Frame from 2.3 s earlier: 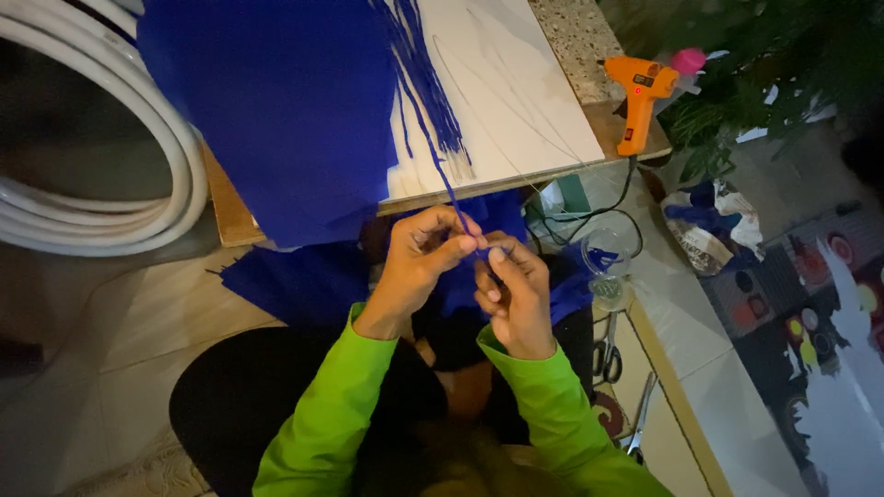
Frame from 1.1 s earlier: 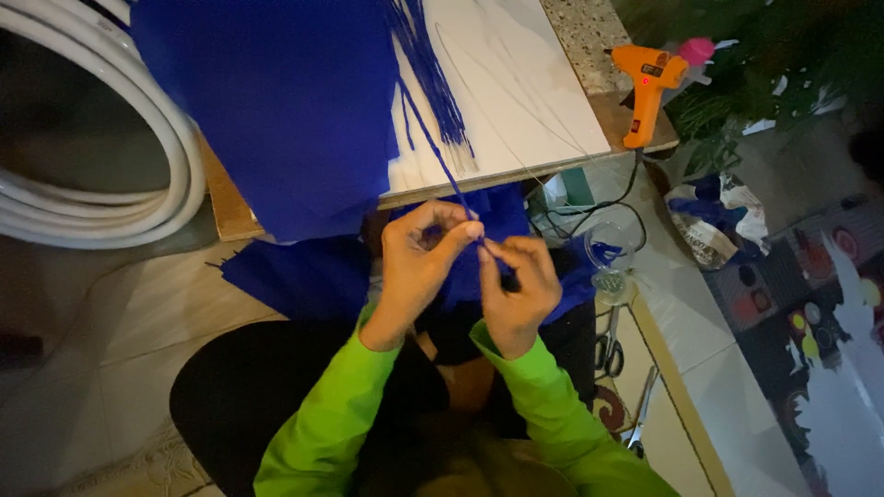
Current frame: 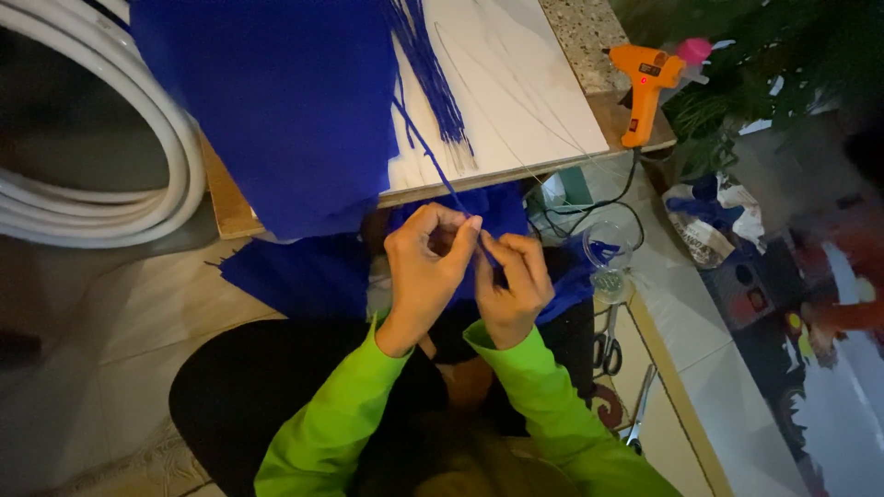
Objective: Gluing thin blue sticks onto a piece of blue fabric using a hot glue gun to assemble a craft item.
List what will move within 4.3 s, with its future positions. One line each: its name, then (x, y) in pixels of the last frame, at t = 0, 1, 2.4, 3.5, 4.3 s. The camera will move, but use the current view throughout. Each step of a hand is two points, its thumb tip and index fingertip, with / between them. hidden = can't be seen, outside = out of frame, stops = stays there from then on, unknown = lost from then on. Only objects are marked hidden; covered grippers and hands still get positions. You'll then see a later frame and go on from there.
thin blue-wrapped wire stick: (427, 148) (426, 143) (426, 145) (462, 153) (439, 152)
left hand: (476, 219)/(471, 231) (466, 215)/(462, 209) (444, 236)/(442, 236) (464, 249)/(463, 250) (474, 234)/(467, 238)
right hand: (482, 239)/(481, 235) (470, 246)/(471, 243) (571, 264)/(594, 241) (565, 252)/(559, 240) (481, 251)/(480, 246)

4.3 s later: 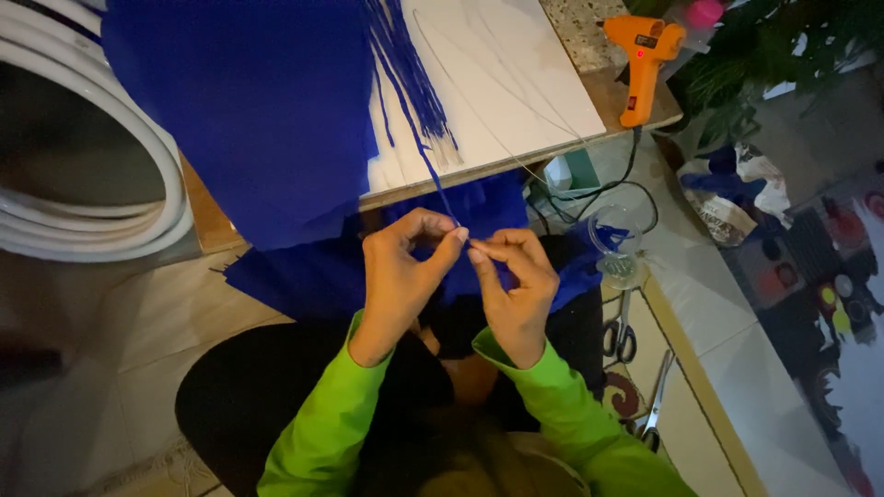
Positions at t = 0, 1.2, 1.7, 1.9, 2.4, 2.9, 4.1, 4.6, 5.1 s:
orange hot glue gun: (642, 57) (642, 57) (642, 57) (642, 57) (642, 57) (726, 128) (540, 283) (541, 288) (544, 289)
thin blue-wrapped wire stick: (421, 148) (407, 146) (405, 145) (423, 152) (401, 168) (376, 170) (385, 156) stops
left hand: (463, 230)/(456, 235) (467, 226)/(461, 228) (450, 229)/(448, 232) (463, 244)/(460, 244) (451, 239)/(447, 239) (427, 214)/(417, 218) (439, 220)/(432, 225) (438, 221)/(432, 228) (433, 223)/(430, 225)
right hand: (472, 248)/(470, 242) (473, 237)/(467, 247) (466, 243)/(468, 248) (479, 254)/(488, 260) (683, 92)/(696, 71) (697, 155)/(729, 112) (523, 302)/(551, 292) (526, 304)/(554, 299) (534, 308)/(555, 292)

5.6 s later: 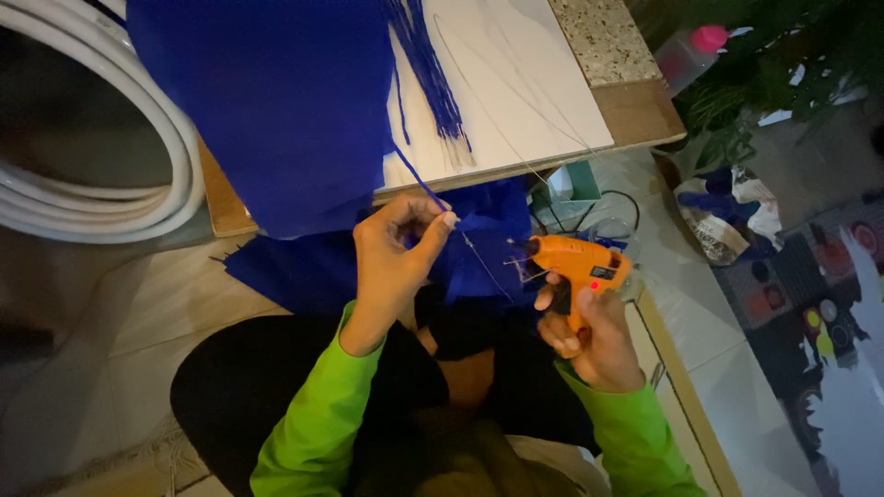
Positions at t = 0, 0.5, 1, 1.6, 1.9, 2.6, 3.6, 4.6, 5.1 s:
orange hot glue gun: (580, 269) (664, 209) (696, 59) (653, 57) stops
thin blue-wrapped wire stick: (401, 155) (418, 147) (415, 146) (415, 142) (427, 145) (412, 149) (420, 153) (414, 157) (413, 160)
left hand: (453, 216)/(445, 219) (466, 224)/(457, 224) (462, 230)/(456, 232) (464, 232)/(459, 228) (475, 233)/(467, 233) (469, 220)/(469, 221) (477, 225)/(480, 215) (477, 221)/(466, 225) (475, 227)/(476, 217)
right hand: (585, 286)/(555, 279) (669, 259)/(635, 215) (673, 79)/(676, 81) (678, 90)/(721, 70) (538, 224)/(506, 188) (502, 223)/(493, 229) (509, 229)/(499, 241) (496, 232)/(486, 241) (501, 228)/(488, 233)

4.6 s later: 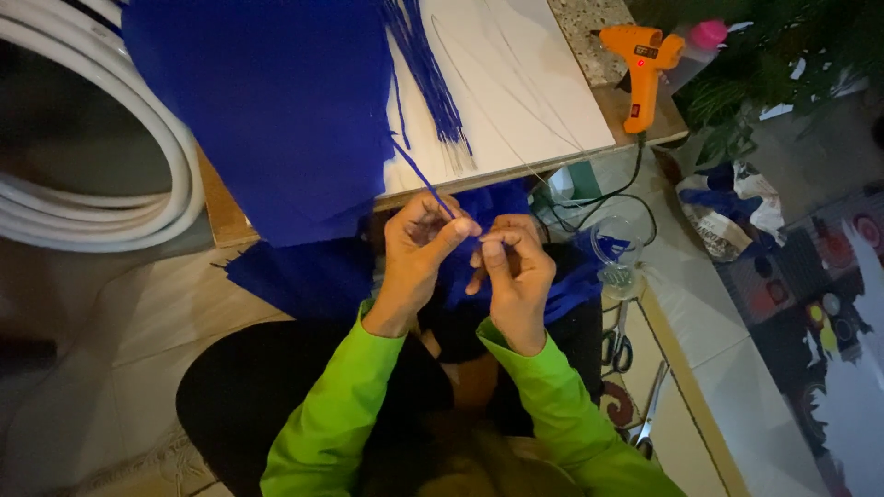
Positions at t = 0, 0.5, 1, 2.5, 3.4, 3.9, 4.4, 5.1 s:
thin blue-wrapped wire stick: (407, 159) (407, 162) (404, 166) (406, 167) (441, 155) (405, 164) (424, 149) (423, 148)
left hand: (471, 222)/(460, 226) (469, 228)/(470, 218) (470, 215)/(458, 220) (470, 220)/(468, 222) (480, 234)/(478, 229) (470, 223)/(457, 227) (472, 222)/(462, 226) (475, 222)/(471, 226)

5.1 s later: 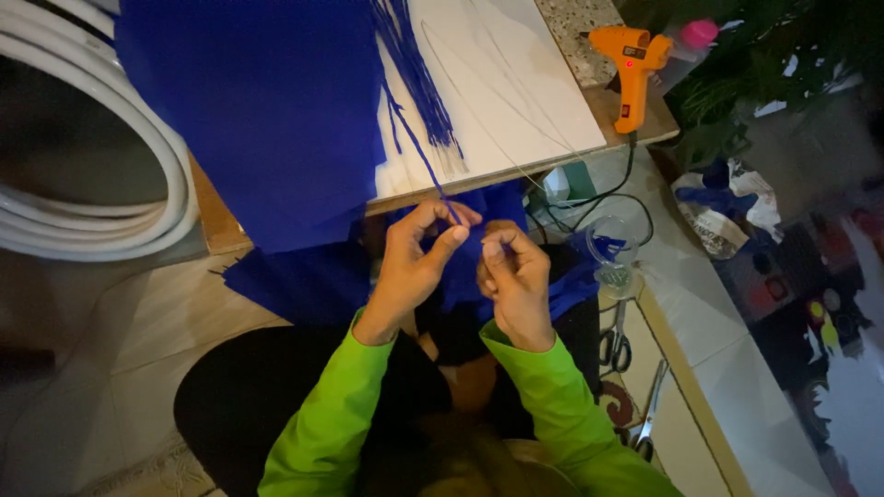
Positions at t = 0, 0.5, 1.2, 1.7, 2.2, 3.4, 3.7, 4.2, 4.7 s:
thin blue-wrapped wire stick: (420, 152) (406, 165) (402, 170) (400, 170) (457, 155) (427, 142) (471, 131) (447, 148) (428, 146)
left hand: (471, 225)/(468, 228) (470, 225)/(458, 235) (471, 221)/(461, 233) (472, 221)/(460, 233) (473, 228)/(478, 214) (476, 220)/(472, 229) (435, 192)/(450, 174) (464, 221)/(461, 193) (462, 219)/(457, 197)
right hand: (488, 239)/(487, 249) (489, 240)/(483, 244) (469, 250)/(489, 216) (474, 246)/(479, 236) (490, 243)/(490, 245) (479, 236)/(482, 237) (493, 240)/(491, 240) (482, 248)/(477, 247) (479, 252)/(477, 248)

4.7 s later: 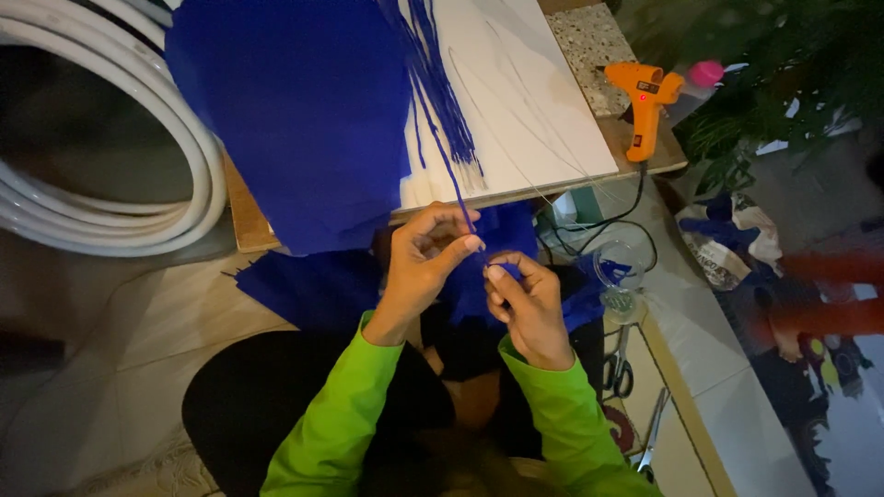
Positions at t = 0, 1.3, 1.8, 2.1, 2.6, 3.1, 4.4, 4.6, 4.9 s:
thin blue-wrapped wire stick: (449, 167) (439, 172) (443, 172) (484, 167) (493, 161) (488, 167) (490, 144) (486, 151) (464, 173)
left hand: (480, 238)/(475, 217) (483, 245)/(475, 251) (486, 238)/(487, 245) (494, 254)/(494, 260) (492, 253)/(489, 255) (495, 245)/(494, 252) (489, 264)/(489, 261) (489, 268)/(486, 261) (487, 261)/(484, 259)
right hand: (492, 270)/(490, 266) (495, 257)/(493, 256) (494, 260)/(500, 258) (497, 270)/(499, 280) (496, 278)/(494, 279) (493, 276)/(498, 281) (490, 272)/(493, 282) (484, 273)/(491, 284) (490, 267)/(497, 268)

